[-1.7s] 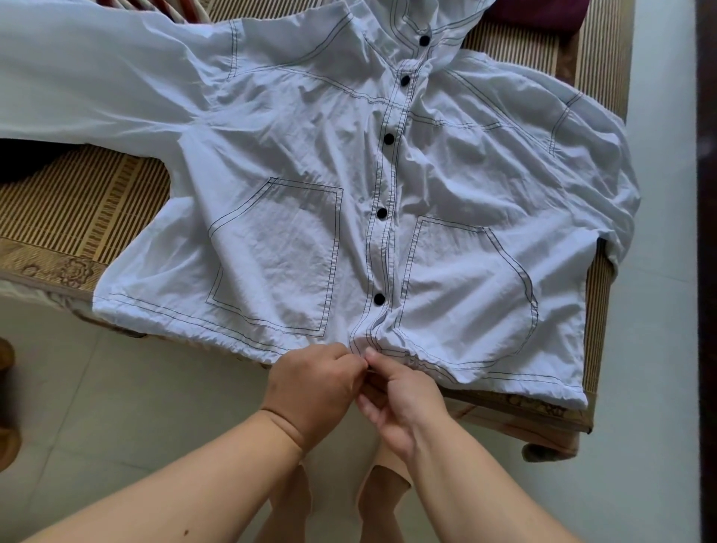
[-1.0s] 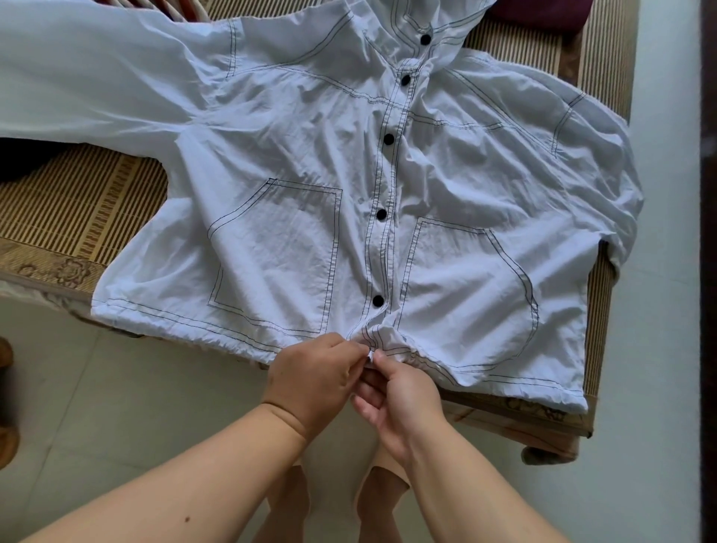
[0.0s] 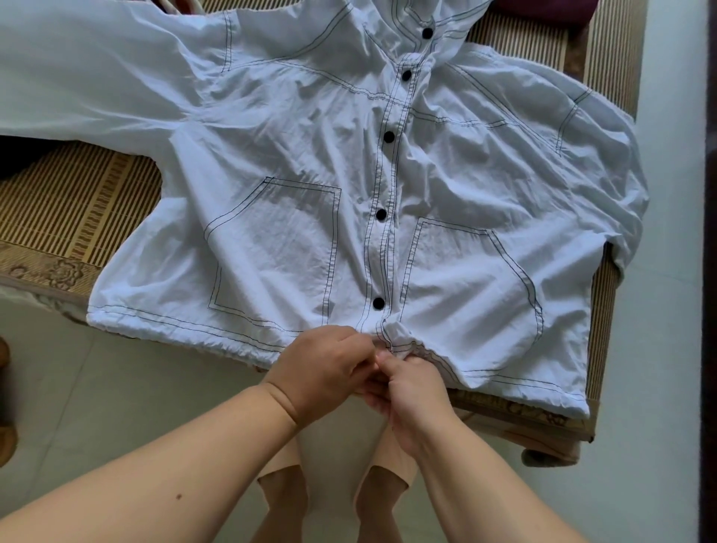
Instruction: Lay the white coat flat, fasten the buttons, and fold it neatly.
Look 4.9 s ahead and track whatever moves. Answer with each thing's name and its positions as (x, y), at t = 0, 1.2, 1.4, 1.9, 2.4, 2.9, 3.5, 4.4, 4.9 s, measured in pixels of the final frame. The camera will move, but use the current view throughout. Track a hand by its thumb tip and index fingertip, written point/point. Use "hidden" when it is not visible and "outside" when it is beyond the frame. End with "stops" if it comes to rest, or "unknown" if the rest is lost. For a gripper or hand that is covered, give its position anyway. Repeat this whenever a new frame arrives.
white hooded coat: (375, 202) (366, 203) (363, 213) (376, 214) (381, 196) (387, 147) (395, 64) (404, 34) (394, 115)
left hand: (375, 359)/(359, 362) (54, 324)/(108, 297) (104, 324)/(123, 310) (381, 233)/(374, 164) (384, 130)/(355, 48) (408, 1)/outside outside outside outside
right hand: (368, 347)/(360, 355) (599, 450)/(581, 424) (559, 465)/(547, 417) (392, 227)/(419, 172) (415, 138)/(433, 89) outside/(519, 13) outside outside outside

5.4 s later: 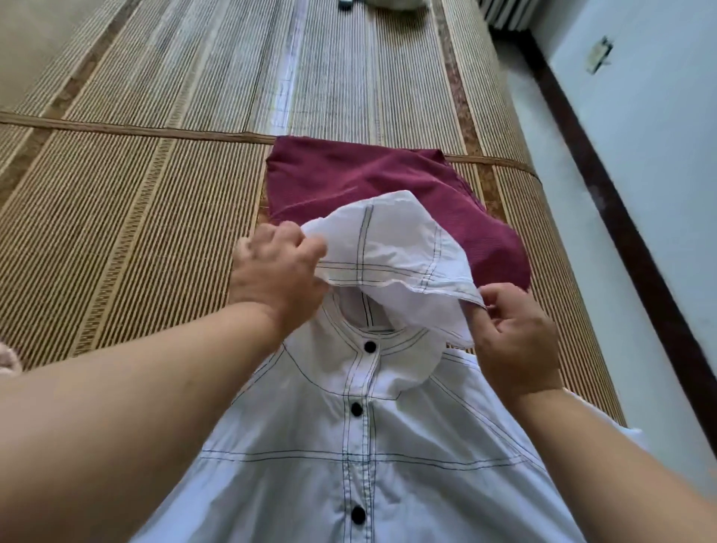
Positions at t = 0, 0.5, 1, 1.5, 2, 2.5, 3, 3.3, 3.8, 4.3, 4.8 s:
white hooded coat: (356, 470) (357, 483) (354, 488) (355, 469) (357, 465) outside outside outside outside (392, 515) (458, 508)
left hand: (328, 274)/(315, 250) (301, 326)/(281, 319) (285, 271)/(289, 285) (312, 238)/(289, 221) (319, 239)/(306, 229) (263, 280)/(261, 283) outside outside/(327, 420) outside/(349, 516) outside/(572, 457) outside/(554, 446)
right hand: (463, 293)/(469, 300) (457, 339)/(439, 329) (394, 307)/(390, 326) (399, 248)/(429, 233) (422, 236)/(435, 229) (480, 334)/(466, 299) outside (339, 539)/(367, 423) outside/(407, 497) outside outside/(713, 538)

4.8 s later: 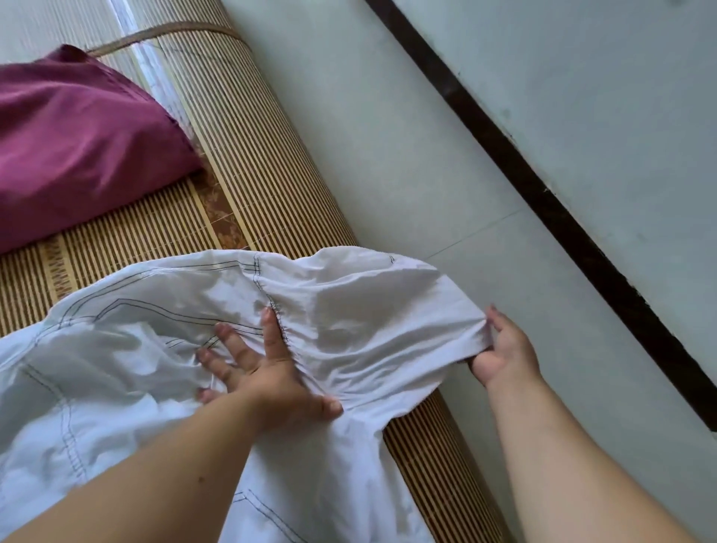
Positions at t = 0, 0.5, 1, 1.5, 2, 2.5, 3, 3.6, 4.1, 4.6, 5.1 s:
white hooded coat: (134, 414) (163, 399) (154, 410) outside outside outside outside outside outside outside outside
left hand: (348, 410)/(263, 305) (350, 404)/(263, 303) (340, 398)/(262, 298) (42, 375)/(123, 389) outside outside outside outside outside outside outside
right hand: (474, 304)/(458, 305) (605, 264)/(599, 253) (655, 214)/(635, 197) (13, 535)/outside (126, 424)/(161, 349) (54, 442)/(123, 351) (12, 538)/(90, 413) outside outside outside outside

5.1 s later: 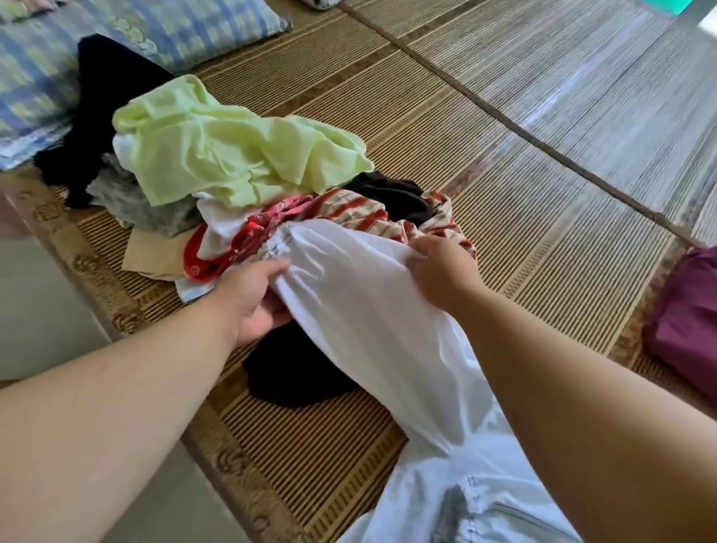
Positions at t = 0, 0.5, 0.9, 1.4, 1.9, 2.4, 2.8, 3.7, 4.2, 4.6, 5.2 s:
white hooded coat: (470, 481) outside outside outside outside outside outside outside outside outside outside
left hand: (297, 263)/(308, 264) (689, 529)/(690, 453) outside outside/(582, 490) outside/(605, 538) (562, 426)/(568, 366) (598, 408)/(584, 408) (689, 329)/(684, 331) (645, 462)/(627, 453) (643, 532)/(640, 503) (552, 448)/(552, 386)
right hand: (413, 252)/(401, 255) (602, 388)/(596, 359) outside outside outside outside outside outside outside outside outside

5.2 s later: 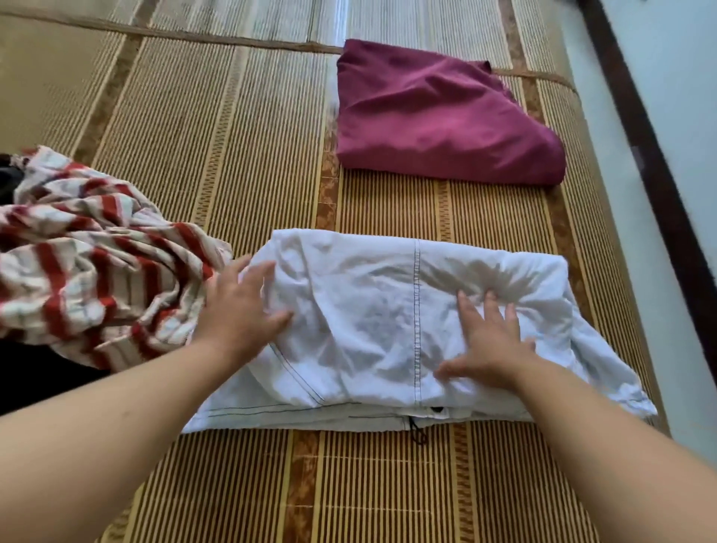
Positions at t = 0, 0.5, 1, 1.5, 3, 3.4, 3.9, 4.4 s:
white hooded coat: (409, 334) (415, 332) (501, 326) (553, 338) (522, 312) (473, 100) (426, 119) (435, 109)
left hand: (294, 309)/(269, 258) (258, 323)/(254, 318) (490, 347)/(509, 310) (535, 356)/(540, 271) (469, 299)/(481, 225) (429, 90)/(421, 1) (431, 133)/(398, 88) (452, 131)/(446, 52)
right hand: (429, 369)/(460, 287) (337, 327)/(379, 278) (440, 277)/(431, 281) (620, 322)/(604, 313) (565, 305)/(571, 290) (525, 91)/(531, 79) (434, 150)/(456, 100) (448, 136)/(484, 55)

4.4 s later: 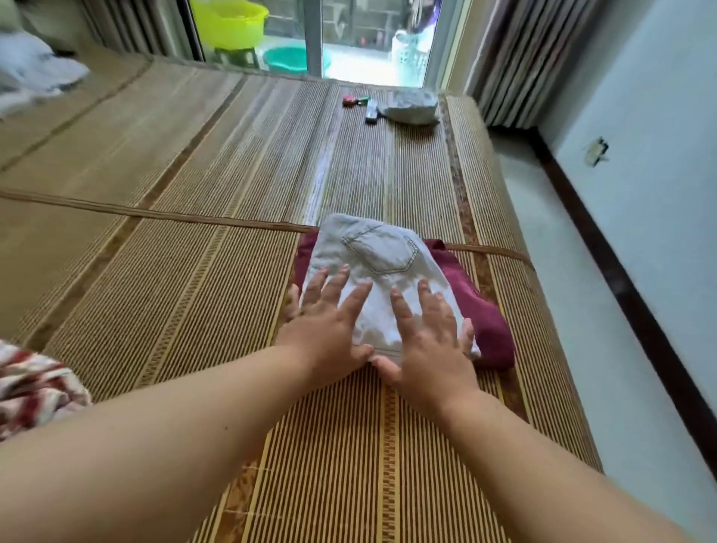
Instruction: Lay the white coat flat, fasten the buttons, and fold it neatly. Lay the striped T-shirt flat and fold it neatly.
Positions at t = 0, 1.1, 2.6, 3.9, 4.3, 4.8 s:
red and cream striped T-shirt: (31, 390) (31, 390) outside hidden hidden hidden

